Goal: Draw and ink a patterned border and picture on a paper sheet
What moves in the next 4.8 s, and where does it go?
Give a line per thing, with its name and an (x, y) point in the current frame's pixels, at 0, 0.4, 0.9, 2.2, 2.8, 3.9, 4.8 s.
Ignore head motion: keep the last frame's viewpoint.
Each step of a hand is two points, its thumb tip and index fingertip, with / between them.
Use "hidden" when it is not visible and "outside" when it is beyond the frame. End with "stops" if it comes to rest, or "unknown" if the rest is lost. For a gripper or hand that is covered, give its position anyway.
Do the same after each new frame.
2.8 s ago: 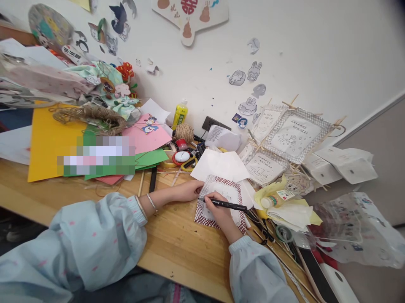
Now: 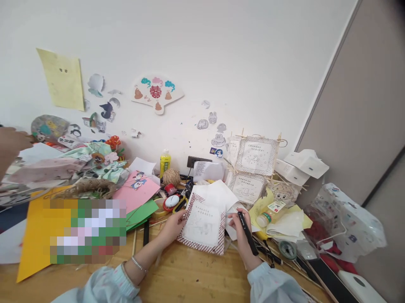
paper drawing with red crosshatched border: (204, 223) (197, 244) (194, 239) (183, 249) stops
black marker pen: (247, 233) (234, 237) (234, 238) (235, 242) (235, 238) (234, 242) (234, 242)
left hand: (192, 222)/(192, 214) (188, 223)/(192, 213) (178, 225)/(186, 200) (204, 257)/(209, 240) (204, 257)/(209, 240) (207, 263)/(209, 240) (208, 262)/(208, 239)
right hand: (234, 214)/(238, 211) (218, 225)/(221, 217) (224, 221)/(224, 219) (215, 238)/(219, 246) (217, 239)/(221, 247) (214, 239)/(218, 247) (214, 241)/(219, 250)

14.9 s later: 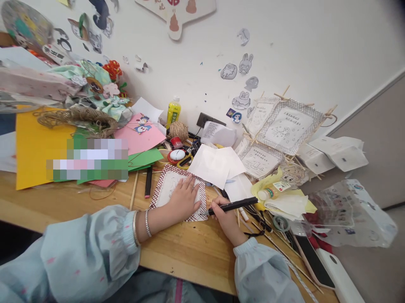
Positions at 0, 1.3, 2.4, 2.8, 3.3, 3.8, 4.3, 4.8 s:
paper drawing with red crosshatched border: (180, 194) (180, 194) (182, 222) (181, 230) stops
black marker pen: (233, 205) (226, 210) (235, 204) stops
left hand: (201, 201)/(199, 184) (201, 201)/(199, 184) (190, 191)/(194, 191) (196, 206)/(206, 210) (195, 210)/(208, 218) stops
right hand: (211, 203)/(212, 213) (204, 208)/(206, 215) unknown

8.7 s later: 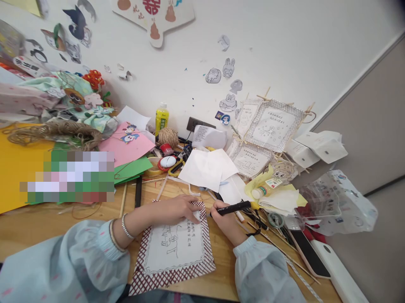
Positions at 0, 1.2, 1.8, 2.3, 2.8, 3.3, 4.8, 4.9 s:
left hand: (188, 214)/(202, 226) (191, 215)/(201, 224) (190, 237)/(199, 231) (191, 237)/(200, 231) (189, 239)/(200, 232) (189, 236)/(201, 227) (188, 244)/(201, 231) (188, 244)/(201, 230)

